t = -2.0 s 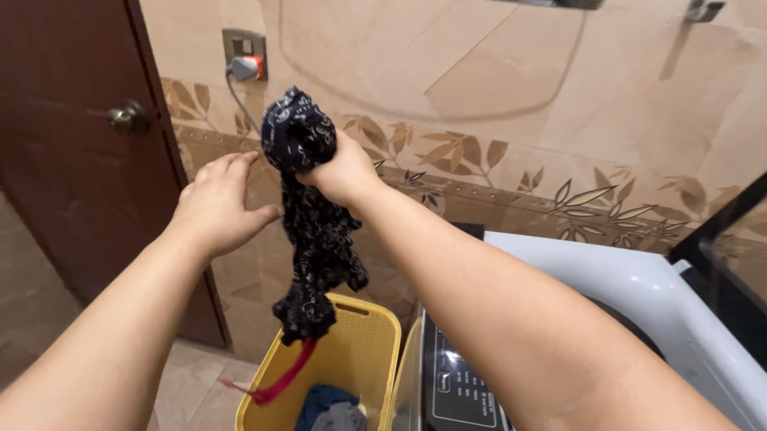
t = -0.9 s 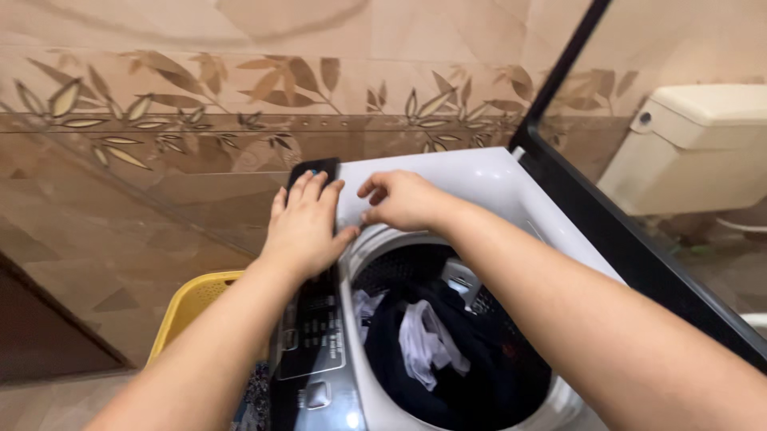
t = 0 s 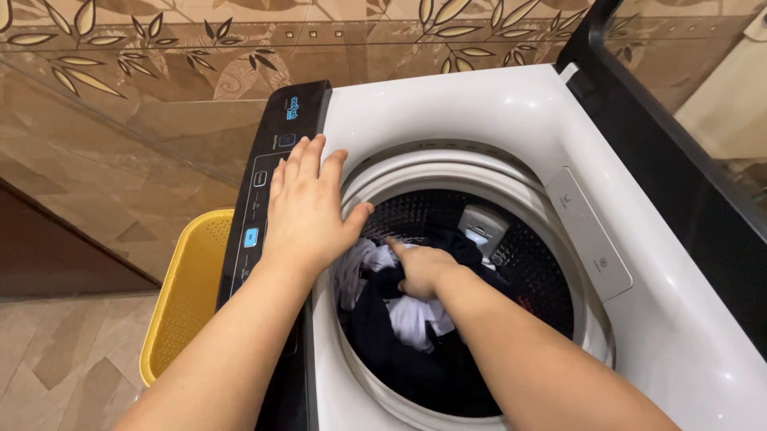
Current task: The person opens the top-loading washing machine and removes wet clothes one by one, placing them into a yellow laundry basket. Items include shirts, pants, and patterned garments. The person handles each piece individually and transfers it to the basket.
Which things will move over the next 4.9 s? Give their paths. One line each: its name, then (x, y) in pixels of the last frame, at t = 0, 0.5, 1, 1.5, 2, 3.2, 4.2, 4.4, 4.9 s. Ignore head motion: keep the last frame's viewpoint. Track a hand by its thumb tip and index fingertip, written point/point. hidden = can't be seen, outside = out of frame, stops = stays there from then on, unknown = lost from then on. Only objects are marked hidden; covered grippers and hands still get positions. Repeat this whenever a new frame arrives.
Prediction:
large navy garment: (386, 341) (407, 345) hidden hidden hidden hidden outside outside (109, 411)
left hand: (365, 209)/(338, 150) (372, 224)/(344, 157) (417, 177)/(405, 168) outside (339, 60)/outside outside outside (138, 223)/(114, 83) (292, 276)/(294, 175)
right hand: (403, 289)/(390, 243) (387, 190)/(393, 196) outside (413, 131)/(428, 59) outside outside (169, 163)/(171, 127) (256, 155)/(279, 122) (304, 234)/(315, 222)

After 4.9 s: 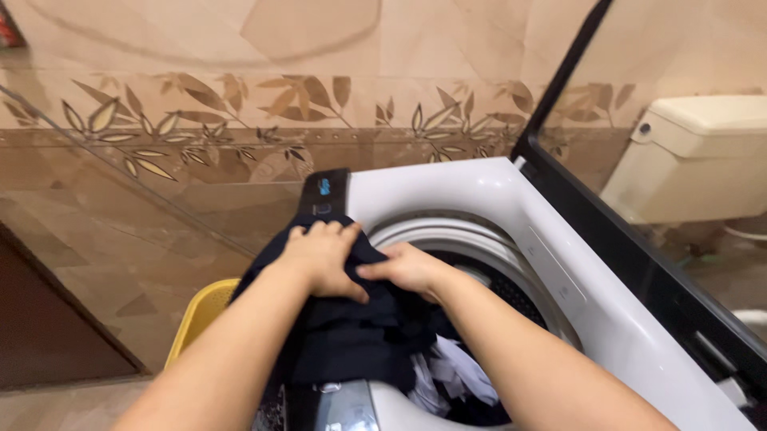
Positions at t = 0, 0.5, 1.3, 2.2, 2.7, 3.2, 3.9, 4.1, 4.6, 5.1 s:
large navy garment: (342, 317) (327, 261) (374, 259) (307, 264) (357, 278) (348, 271) (337, 234) (333, 242) (251, 202) (187, 284)
pale pink printed pants: hidden (439, 323) (439, 323) (439, 323) (439, 323) (440, 328) (405, 358) stops
left hand: (359, 300)/(355, 231) (326, 170)/(331, 150) (423, 199)/(426, 167) (396, 281)/(422, 232) (388, 211)/(394, 200) (360, 194)/(362, 175) (330, 135)/(331, 116) (330, 138)/(327, 116) (203, 12)/outside (135, 192)/(47, 112)
right hand: (361, 274)/(361, 269) (379, 285)/(383, 247) (440, 176)/(425, 166) (497, 231)/(495, 234) (476, 267)/(491, 236) (444, 302)/(456, 281) (393, 301)/(401, 251) (356, 267)/(386, 193) (235, 147)/(245, 98) (158, 203)/(167, 179)

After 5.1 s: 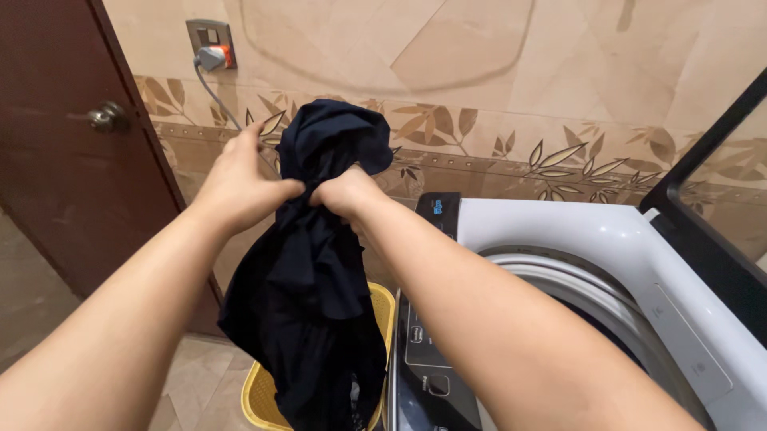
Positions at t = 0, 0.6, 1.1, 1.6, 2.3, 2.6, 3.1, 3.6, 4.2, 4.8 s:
large navy garment: (312, 269) (326, 390) stops
pale pink printed pants: (491, 391) (491, 391) (491, 391) (491, 391) (477, 398) (480, 397) (521, 325) (612, 250) (612, 246) (622, 202)
left hand: (299, 187)/(256, 118) (278, 238)/(260, 178) (393, 253)/(388, 196) (494, 290)/(492, 238) (504, 288)/(496, 238) (503, 288)/(497, 241) (501, 294)/(494, 244) (552, 299)/(532, 273) (575, 171)/(580, 158) (577, 229)/(504, 155)
right hand: (308, 198)/(316, 179) (329, 249)/(336, 237) (414, 264)/(418, 229) (502, 315)/(503, 287) (491, 409)/(456, 387) (481, 378)/(477, 378) (529, 248)/(517, 253) (662, 104)/(647, 123) (586, 232)/(593, 191) (608, 158)/(625, 127)

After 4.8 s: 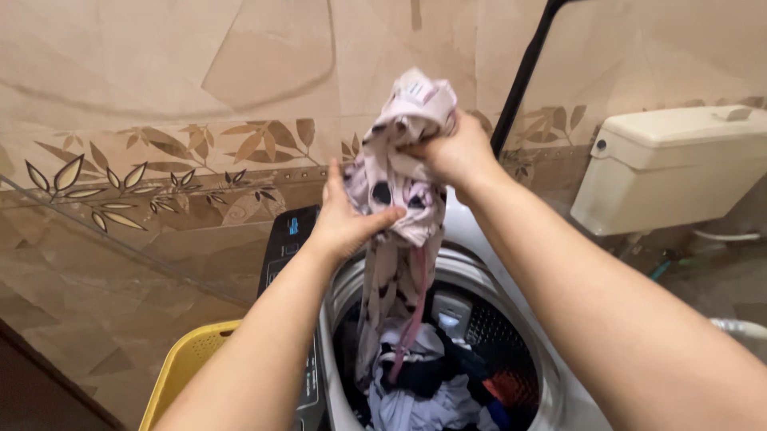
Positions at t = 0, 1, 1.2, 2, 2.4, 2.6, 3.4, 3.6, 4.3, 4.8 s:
pale pink printed pants: (401, 192) (380, 201) (368, 237) (305, 210) (127, 185) (16, 203) (131, 305) (184, 335) outside outside
left hand: (401, 216)/(329, 160) (316, 162)/(319, 150) (316, 136)/(317, 118) (229, 222)/(218, 155) (58, 190)/(31, 135) outside outside outside (209, 272)/(185, 221) (343, 267)/(327, 223)
right hand: (403, 150)/(413, 120) (438, 192)/(444, 181) (421, 225)/(435, 182) (302, 138)/(304, 125) (96, 52)/(105, 57) outside (87, 242)/(105, 215) (135, 263)/(157, 204) (248, 284)/(245, 241) (356, 285)/(356, 252)

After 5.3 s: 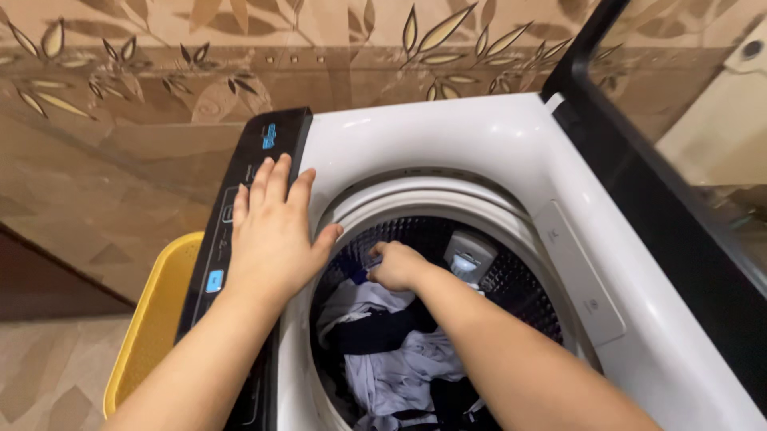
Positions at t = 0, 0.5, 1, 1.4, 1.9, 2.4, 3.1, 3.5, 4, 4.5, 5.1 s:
lavender pants: (401, 371) (401, 371) (383, 350) (372, 338) (394, 247) (373, 247) (64, 315) hidden outside outside outside
left hand: (335, 232)/(306, 170) (341, 233)/(309, 176) (337, 234)/(306, 178) (337, 238)/(303, 176) (422, 290)/(396, 231) (299, 102)/(309, 93) (157, 150)/outside (132, 265)/(127, 133) (83, 151)/(81, 122) outside outside
right hand: (369, 280)/(373, 254) (370, 322)/(364, 284) (364, 323)/(375, 309) (358, 218)/(384, 216) outside (502, 110)/(553, 51) (193, 92)/(224, 21) outside unknown

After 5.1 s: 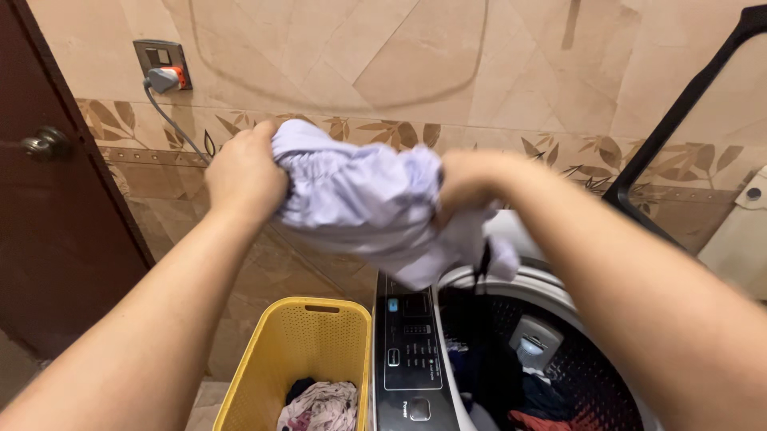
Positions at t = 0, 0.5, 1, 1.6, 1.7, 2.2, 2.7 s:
lavender pants: (372, 210) (471, 214) (477, 211) (455, 224) (448, 217) (468, 312) (470, 333)
black garment with strap: (482, 335) (482, 335) (500, 372) (511, 330) (527, 311) (528, 294) (513, 365)
left hand: (271, 162)/(276, 138) (471, 223)/(441, 172) (458, 192)/(442, 174) (435, 225)/(429, 193) (438, 224)/(426, 189) (453, 215)/(453, 222) (513, 255)/(517, 243)
right hand: (443, 229)/(445, 209) (466, 173)/(465, 174) (490, 313)/(500, 292) (504, 236)/(499, 223) (499, 199)/(495, 186) (474, 178)/(471, 170) (479, 293)/(473, 279)

